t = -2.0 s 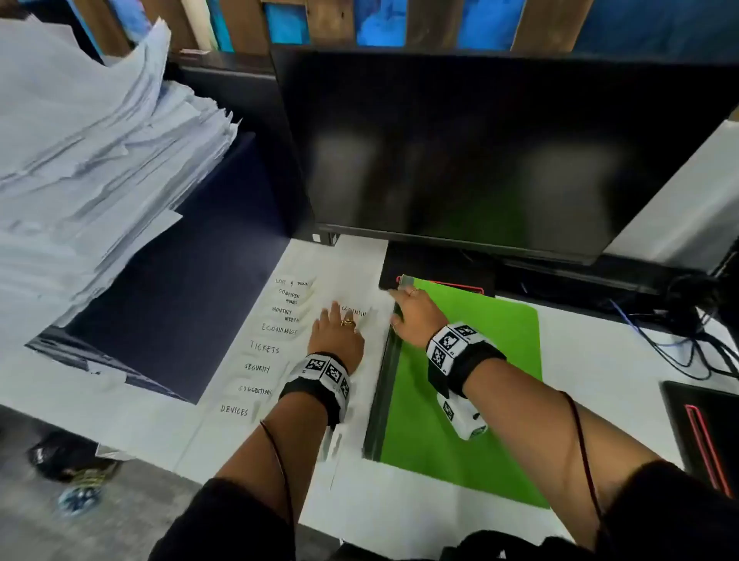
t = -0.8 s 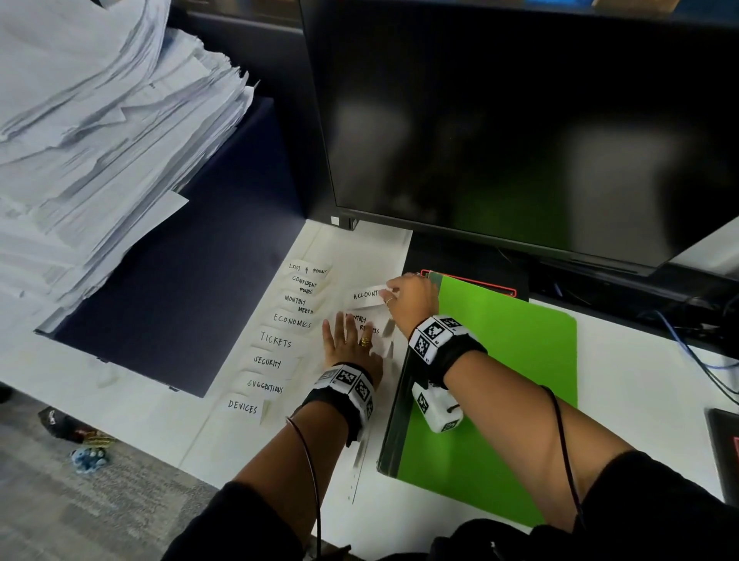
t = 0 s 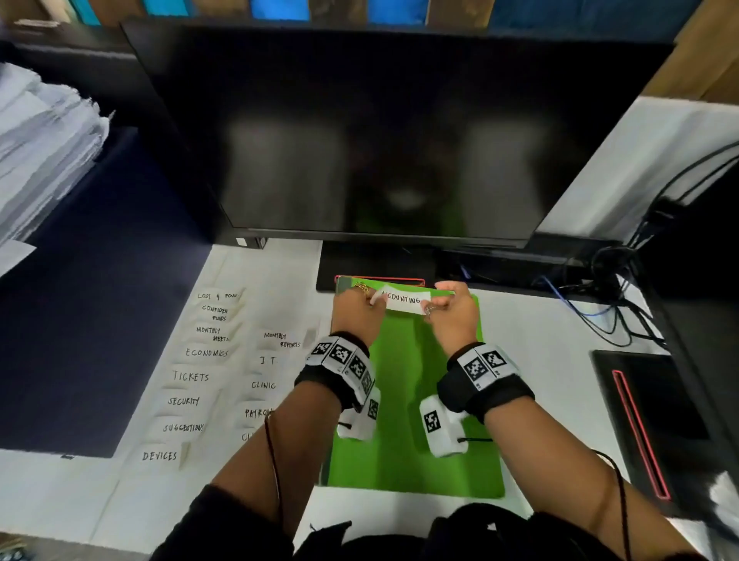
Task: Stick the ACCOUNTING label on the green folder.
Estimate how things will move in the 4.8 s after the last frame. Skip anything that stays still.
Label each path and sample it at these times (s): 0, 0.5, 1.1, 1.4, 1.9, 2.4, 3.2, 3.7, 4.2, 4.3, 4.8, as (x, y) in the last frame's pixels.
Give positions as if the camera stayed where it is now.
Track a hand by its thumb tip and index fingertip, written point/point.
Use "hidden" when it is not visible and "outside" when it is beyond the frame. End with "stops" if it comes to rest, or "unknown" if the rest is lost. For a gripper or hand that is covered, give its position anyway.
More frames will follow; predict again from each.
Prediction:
left hand: (382, 290)/(372, 316) (376, 291)/(374, 305) (372, 295)/(362, 288) (374, 297)/(364, 288) (387, 295)/(354, 284) (369, 294)/(352, 285) (377, 300)/(354, 283) (376, 308)/(348, 285) (377, 293)/(348, 283) (369, 293)/(348, 282) (352, 314)/(360, 293)
right hand: (422, 304)/(433, 287) (422, 306)/(427, 293) (427, 309)/(435, 292) (430, 315)/(432, 293) (417, 295)/(440, 295) (418, 310)/(441, 298) (411, 309)/(436, 302) (421, 316)/(440, 306) (414, 300)/(443, 296) (419, 300)/(442, 296) (427, 310)/(430, 299)

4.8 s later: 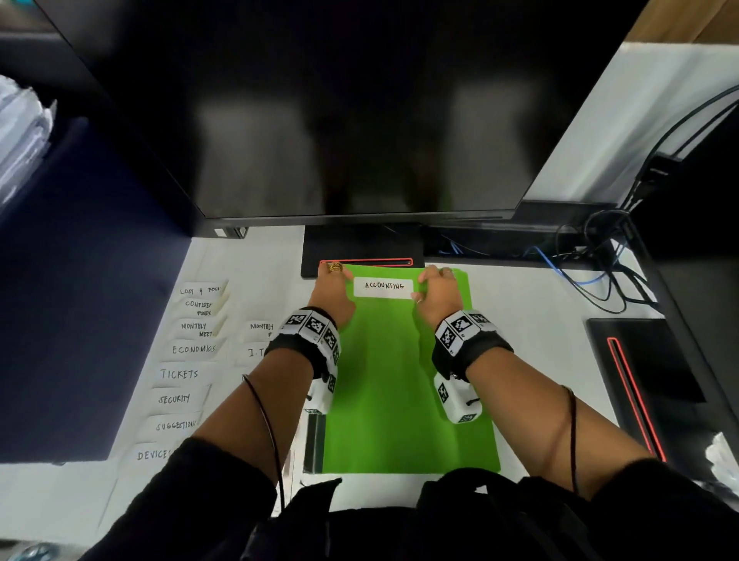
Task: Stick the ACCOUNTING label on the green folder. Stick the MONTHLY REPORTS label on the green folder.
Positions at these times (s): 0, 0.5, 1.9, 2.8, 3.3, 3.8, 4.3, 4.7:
ACCOUNTING label: (383, 287) (424, 282) (531, 292) stops
MONTHLY REPORTS label: (262, 330) (262, 330) hidden (276, 299) (373, 274) (390, 286) stops
green folder: (398, 364) (467, 355) (570, 363) stops
left hand: (339, 299)/(347, 277) (351, 375)/(372, 297) (295, 356)/(267, 311) (271, 351)/(261, 335) (336, 272)/(337, 284) (377, 282)/(365, 270) (371, 282)/(362, 266) (364, 288)/(351, 260)
right hand: (417, 290)/(419, 278) (415, 349)/(416, 303) (329, 304)/(323, 288) (305, 296)/(294, 299) (397, 281)/(404, 260) (404, 282)/(411, 284) (406, 283)/(412, 291) (412, 288)/(429, 277)

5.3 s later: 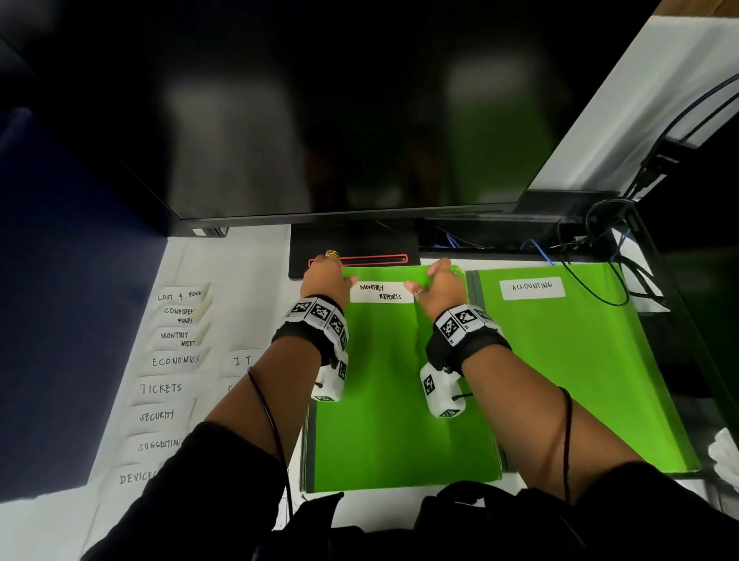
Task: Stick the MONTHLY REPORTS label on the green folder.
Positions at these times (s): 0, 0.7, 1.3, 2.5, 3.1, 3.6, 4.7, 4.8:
MONTHLY REPORTS label: (382, 291) (381, 292) (381, 293) (382, 291) (382, 292) (380, 289) (432, 294) (448, 292)
green folder: (396, 372) (396, 372) (396, 372) (396, 372) (396, 372) (395, 371) (455, 377) (474, 372)
left hand: (355, 276)/(335, 270) (375, 297)/(332, 267) (365, 276)/(328, 264) (357, 280)/(330, 265) (354, 277)/(332, 269) (359, 310)/(311, 272) (358, 301)/(352, 279) (371, 333)/(356, 274)
right hand: (408, 281)/(431, 272) (396, 299)/(424, 276) (408, 277)/(429, 276) (408, 275)/(435, 269) (409, 284)/(430, 277) (390, 333)/(425, 286) (381, 355)/(427, 288) (395, 348)/(447, 285)

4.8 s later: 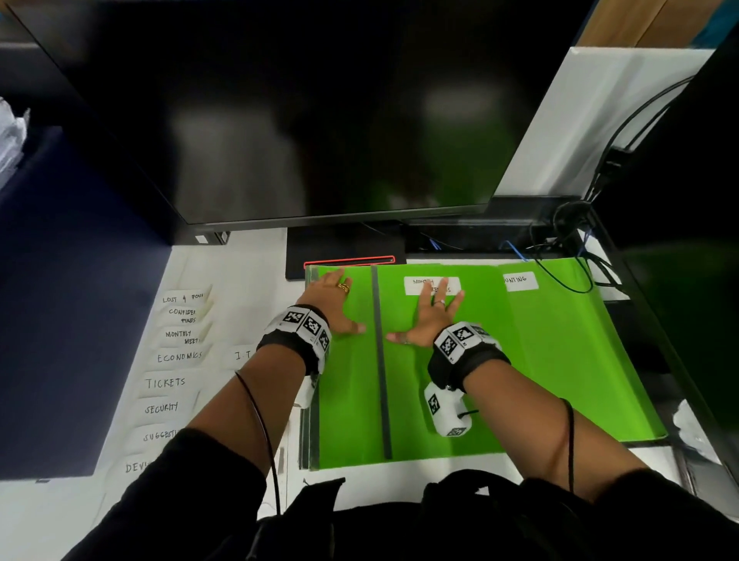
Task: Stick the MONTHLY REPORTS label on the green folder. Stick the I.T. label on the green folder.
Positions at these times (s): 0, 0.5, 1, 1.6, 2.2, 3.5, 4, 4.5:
MONTHLY REPORTS label: (432, 286) (511, 284) (519, 283) stops
I.T. label: (241, 355) (241, 355) (241, 355) (241, 355) (266, 334) (379, 283) stops
green folder: (457, 355) (540, 348) (554, 348) stops
left hand: (362, 326)/(348, 274) (355, 357)/(348, 275) (357, 352)/(341, 277) (266, 381)/(246, 331) (268, 374)/(250, 325) (360, 278)/(341, 266) (356, 279)/(337, 260) (370, 271)/(329, 264)
right hand: (385, 339)/(431, 282) (473, 334)/(483, 279) (402, 294)/(405, 262) (273, 343)/(292, 333) (287, 322)/(291, 322) (400, 282)/(404, 285) (398, 283)/(399, 283) (397, 272)/(428, 272)

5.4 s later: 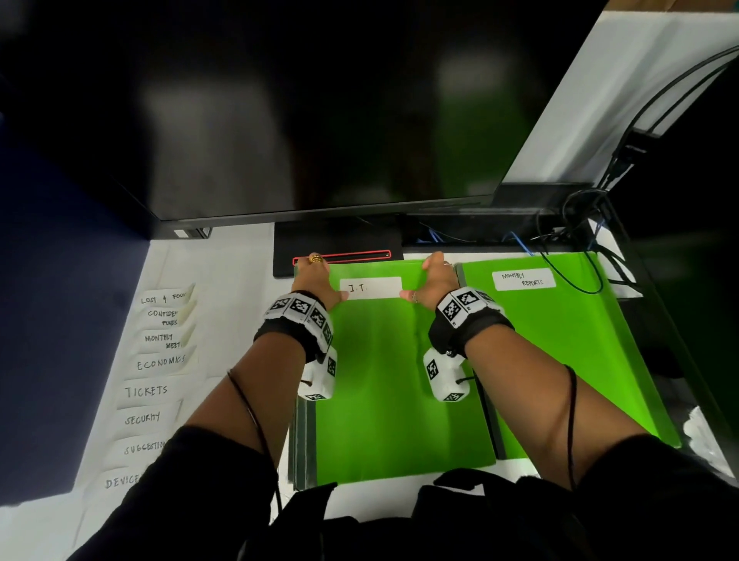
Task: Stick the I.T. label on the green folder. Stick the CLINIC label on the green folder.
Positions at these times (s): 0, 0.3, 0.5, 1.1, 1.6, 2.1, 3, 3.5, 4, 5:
I.T. label: (372, 288) (371, 287) (372, 287) (374, 287) (373, 288) (373, 286) (380, 254) (453, 286) (500, 278) (524, 282)
green folder: (390, 364) (390, 364) (390, 364) (390, 364) (390, 364) (390, 362) (398, 346) (485, 360) (541, 351) (564, 353)
left hand: (349, 291)/(321, 264) (367, 282)/(315, 265) (363, 286)/(318, 271) (377, 279)/(316, 266) (341, 271)/(318, 264) (358, 314)/(324, 267) (326, 277)/(317, 259) (348, 376)/(350, 291) (347, 379)/(351, 291) (335, 352)/(322, 285)
right hand: (402, 293)/(429, 267) (366, 284)/(426, 260) (391, 272)/(436, 264) (391, 283)/(423, 266) (396, 274)/(429, 263) (390, 305)/(424, 256) (371, 310)/(410, 252) (420, 367)/(433, 293) (469, 351)/(483, 282) (368, 303)/(369, 276)

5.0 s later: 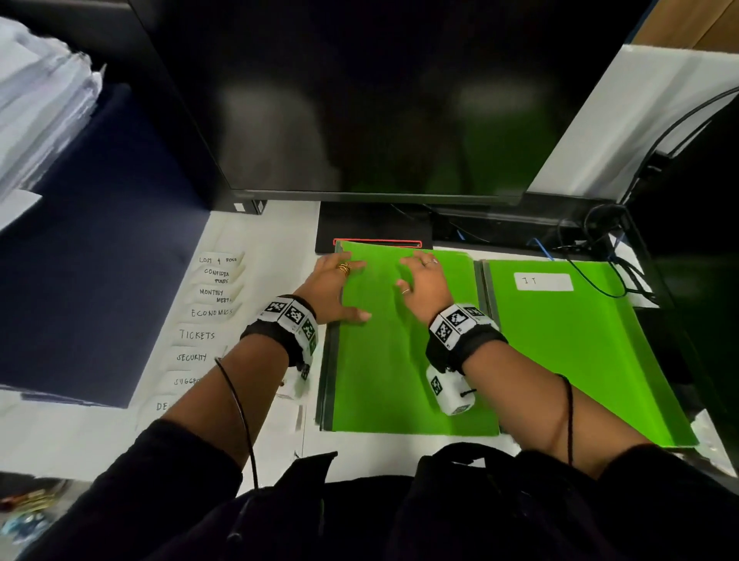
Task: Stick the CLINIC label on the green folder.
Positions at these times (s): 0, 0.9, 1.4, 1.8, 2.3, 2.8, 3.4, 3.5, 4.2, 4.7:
CLINIC label: (269, 335) (269, 335) (321, 279) (390, 259) (408, 265) stops
left hand: (368, 317)/(362, 260) (285, 369)/(292, 292) (308, 281)/(305, 278) (375, 255)/(363, 247) (392, 265)/(373, 243) (391, 264)/(374, 246) (400, 250)/(365, 245) (404, 255)/(362, 247) (403, 271)/(361, 247) (400, 273)/(362, 251)
right hand: (400, 281)/(402, 259) (301, 325)/(310, 323) (348, 278)/(349, 281) (421, 266)/(420, 271) (434, 264)/(436, 272) (433, 266)/(435, 272) (424, 261)/(451, 262) (420, 264)/(450, 263) (419, 277)/(447, 264) (410, 270)/(454, 257)

